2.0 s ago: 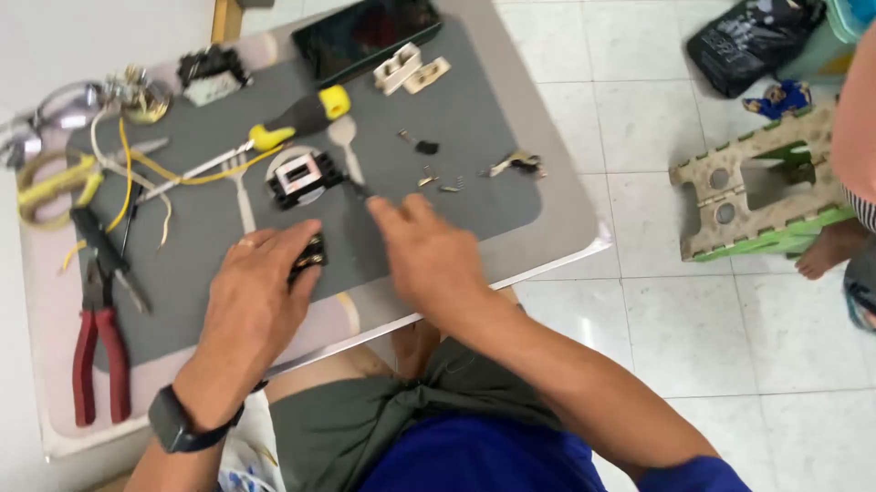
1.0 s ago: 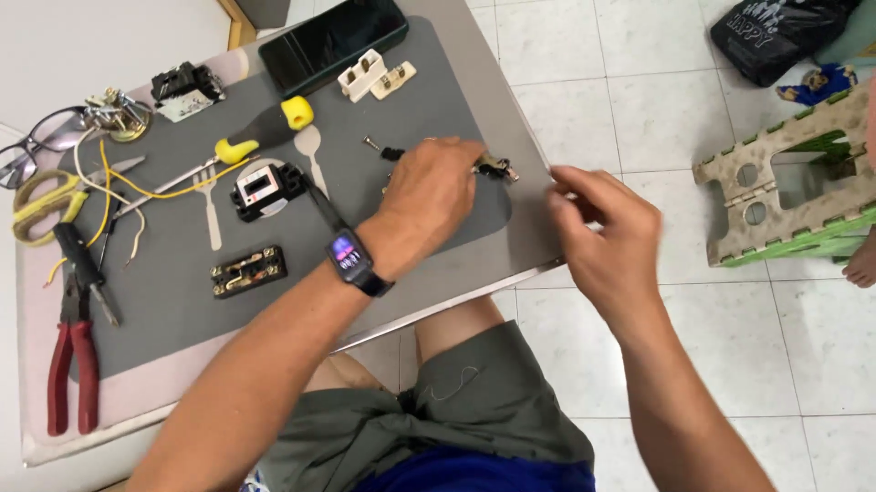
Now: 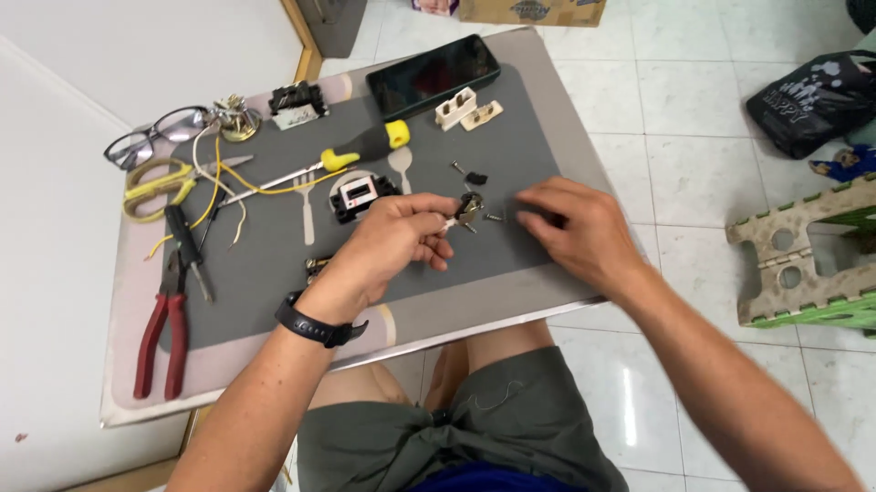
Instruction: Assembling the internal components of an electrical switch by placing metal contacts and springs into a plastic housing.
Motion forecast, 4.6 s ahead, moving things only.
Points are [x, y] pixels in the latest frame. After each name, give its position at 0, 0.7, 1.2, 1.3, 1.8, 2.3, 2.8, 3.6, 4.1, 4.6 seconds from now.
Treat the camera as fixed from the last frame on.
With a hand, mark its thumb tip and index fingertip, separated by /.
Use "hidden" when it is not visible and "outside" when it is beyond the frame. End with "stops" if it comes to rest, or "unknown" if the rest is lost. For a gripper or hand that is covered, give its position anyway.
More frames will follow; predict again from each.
metal switch mechanism with white lever: [467, 210] [472, 180] [466, 192] [471, 195] [478, 205] [477, 193] [482, 192] [484, 202] [488, 202] [492, 193]
left hand: [441, 222]/[459, 210] [453, 192]/[472, 174] [461, 205]/[467, 157] [463, 209]/[474, 171] [464, 194]/[472, 182] [451, 176]/[462, 170] [455, 193]/[464, 169] [468, 211]/[479, 187] [469, 209]/[482, 189] [473, 211]/[481, 178]
right hand: [522, 224]/[514, 205] [459, 203]/[482, 158] [469, 215]/[469, 195] [469, 216]/[469, 197] [479, 224]/[475, 208] [493, 205]/[480, 198] [488, 210]/[486, 188] [474, 217]/[474, 174] [480, 217]/[479, 182] [509, 201]/[497, 174]

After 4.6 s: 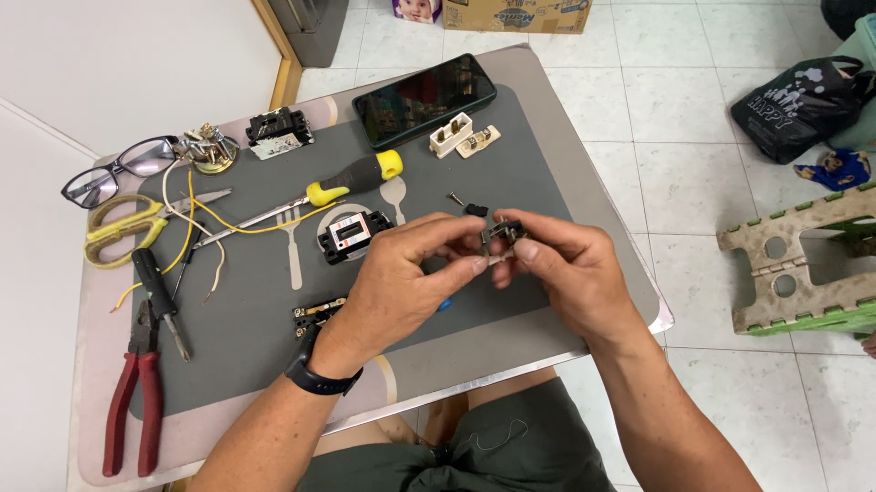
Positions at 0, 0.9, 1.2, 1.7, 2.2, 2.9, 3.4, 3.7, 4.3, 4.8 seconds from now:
metal switch mechanism with white lever: [501, 238] [516, 172] [521, 190] [540, 226] [555, 214] [545, 177] [556, 174] [563, 176] [555, 178] [549, 186]
small black plastic piece: [476, 209] [476, 209] [476, 209] [476, 209] [473, 214] [479, 192] [489, 193] stops
left hand: [481, 259]/[489, 223] [240, 382]/[248, 363] [326, 339]/[334, 320] [443, 218]/[464, 200] [459, 221]/[473, 211] [470, 200]/[487, 187] [433, 210]/[447, 197] [463, 268]/[472, 252] [466, 244]/[456, 255] [482, 221]/[497, 207]
right hand: [519, 244]/[504, 213] [524, 178]/[519, 159] [529, 198]/[526, 186] [556, 236]/[552, 211] [575, 228]/[567, 207] [557, 184]/[549, 167] [564, 191]/[562, 167] [569, 185]/[564, 171] [563, 191]/[562, 159] [560, 199]/[560, 159]

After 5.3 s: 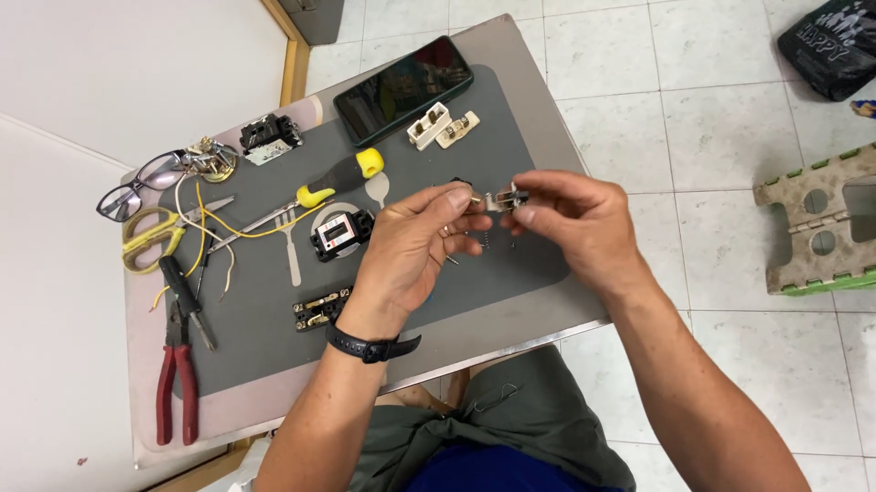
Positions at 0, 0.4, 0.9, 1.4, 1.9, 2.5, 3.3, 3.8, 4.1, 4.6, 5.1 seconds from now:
metal switch mechanism with white lever: [506, 200] [496, 213] [497, 220] [496, 223] [500, 222] [507, 223] [506, 225] [508, 228] [513, 233] [520, 233] [525, 226]
small brass contact piece: [475, 200] [475, 220] [480, 222] [483, 219] [487, 221] [471, 214] [478, 246] [484, 244] [488, 243] [494, 241] [478, 228]
left hand: [463, 196]/[471, 189] [466, 220]/[464, 204] [468, 218]/[470, 209] [472, 217]/[475, 214] [476, 222]/[479, 219] [460, 218]/[463, 212] [467, 256]/[472, 238] [488, 238]/[491, 218] [493, 243]/[499, 222] [487, 229]/[494, 212] [452, 219]/[484, 214]
right hand: [517, 216]/[518, 179] [503, 227]/[503, 193] [497, 236]/[500, 202] [502, 236]/[501, 202] [505, 231]/[502, 201] [515, 223]/[506, 197] [517, 227]/[512, 198] [520, 231]/[516, 203] [528, 234]/[515, 207] [538, 235]/[523, 207] [542, 228]/[529, 201]

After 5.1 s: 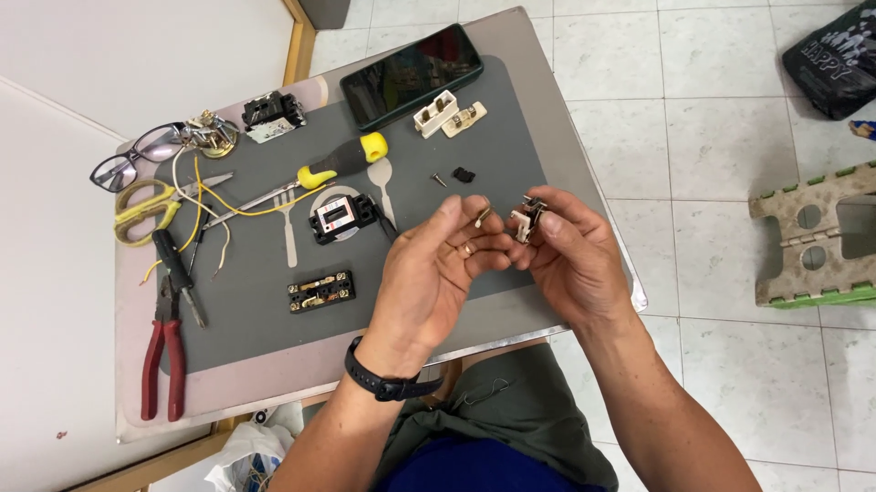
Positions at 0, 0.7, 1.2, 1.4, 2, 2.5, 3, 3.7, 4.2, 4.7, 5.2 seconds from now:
metal switch mechanism with white lever: [528, 219] [519, 227] [513, 226] [514, 227] [507, 229] [511, 225] [519, 217] [582, 227] [569, 224] [567, 234] [508, 236]
small brass contact piece: [482, 217] [461, 210] [468, 218] [471, 221] [479, 232] hidden hidden hidden [469, 282] stops
left hand: [456, 207]/[488, 203] [455, 218]/[466, 199] [466, 229]/[475, 215] [472, 233]/[481, 214] [468, 245]/[483, 218] [454, 225]/[459, 202] [465, 264]/[466, 244] [462, 284]/[467, 269] [431, 319]/[442, 299] unknown
right hand: [545, 222]/[533, 194] [532, 230]/[520, 197] [530, 225]/[520, 197] [528, 226]/[520, 197] [525, 229]/[514, 198] [529, 224]/[515, 196] [535, 220]/[526, 192] [598, 238]/[605, 216] [578, 242]/[593, 222] [558, 255]/[564, 219] [509, 255]/[522, 216]

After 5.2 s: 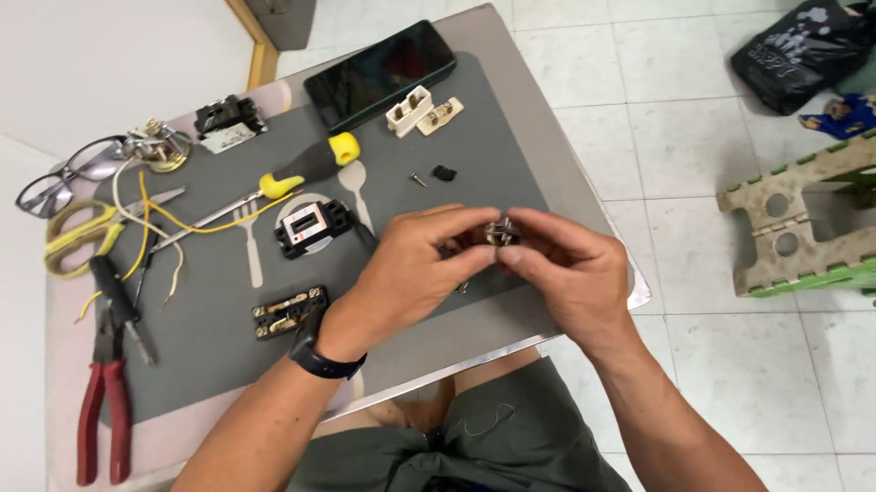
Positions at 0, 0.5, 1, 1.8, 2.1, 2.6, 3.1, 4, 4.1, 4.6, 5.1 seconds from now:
metal switch mechanism with white lever: [501, 234] [499, 233] [487, 227] [482, 242] [475, 238] [483, 194] [493, 137] [460, 209] [461, 210] [470, 216] [476, 216]
left hand: [494, 252]/[505, 213] [477, 247]/[486, 220] [487, 270]/[489, 195] [468, 249]/[480, 215] [457, 236]/[472, 210] [510, 80]/[477, 141] [474, 149]/[487, 109] [438, 203]/[449, 183] [440, 203]/[450, 183] [449, 210]/[458, 190] [454, 213]/[467, 191]
right hand: [503, 256]/[514, 212] [504, 255]/[513, 209] [493, 244]/[502, 216] [489, 262]/[485, 227] [493, 251]/[482, 218] [617, 72]/[592, 66] [502, 155]/[493, 119] [484, 221]/[477, 193] [484, 220]/[477, 195] [487, 227]/[481, 202] [489, 231]/[485, 196]

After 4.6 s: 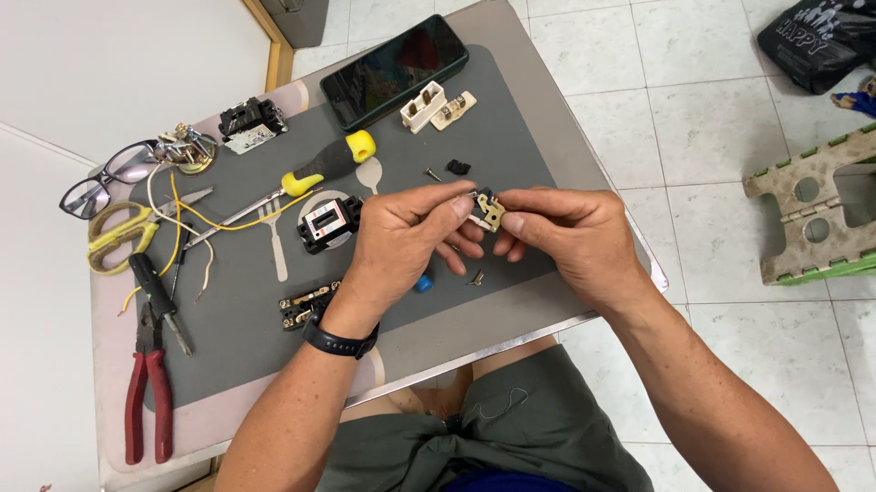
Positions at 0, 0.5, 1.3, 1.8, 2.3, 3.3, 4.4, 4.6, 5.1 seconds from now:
metal switch mechanism with white lever: [487, 210] [494, 210] [498, 218] [497, 223] [497, 227] [584, 206] [593, 209] [584, 218] [578, 246]
left hand: [467, 205]/[475, 185] [472, 208]/[484, 186] [470, 231]/[491, 193] [490, 234]/[493, 193] [482, 239]/[498, 205] [467, 259]/[474, 236] [471, 264]/[481, 251] [465, 241]/[475, 212] [503, 266]/[493, 237]
right hand: [505, 221]/[498, 196] [506, 225]/[502, 190] [519, 229]/[510, 189] [513, 241]/[509, 203] [512, 247]/[513, 207] [596, 223]/[601, 199] [621, 211]/[597, 203] [611, 219]/[589, 201] [601, 246]/[586, 225]

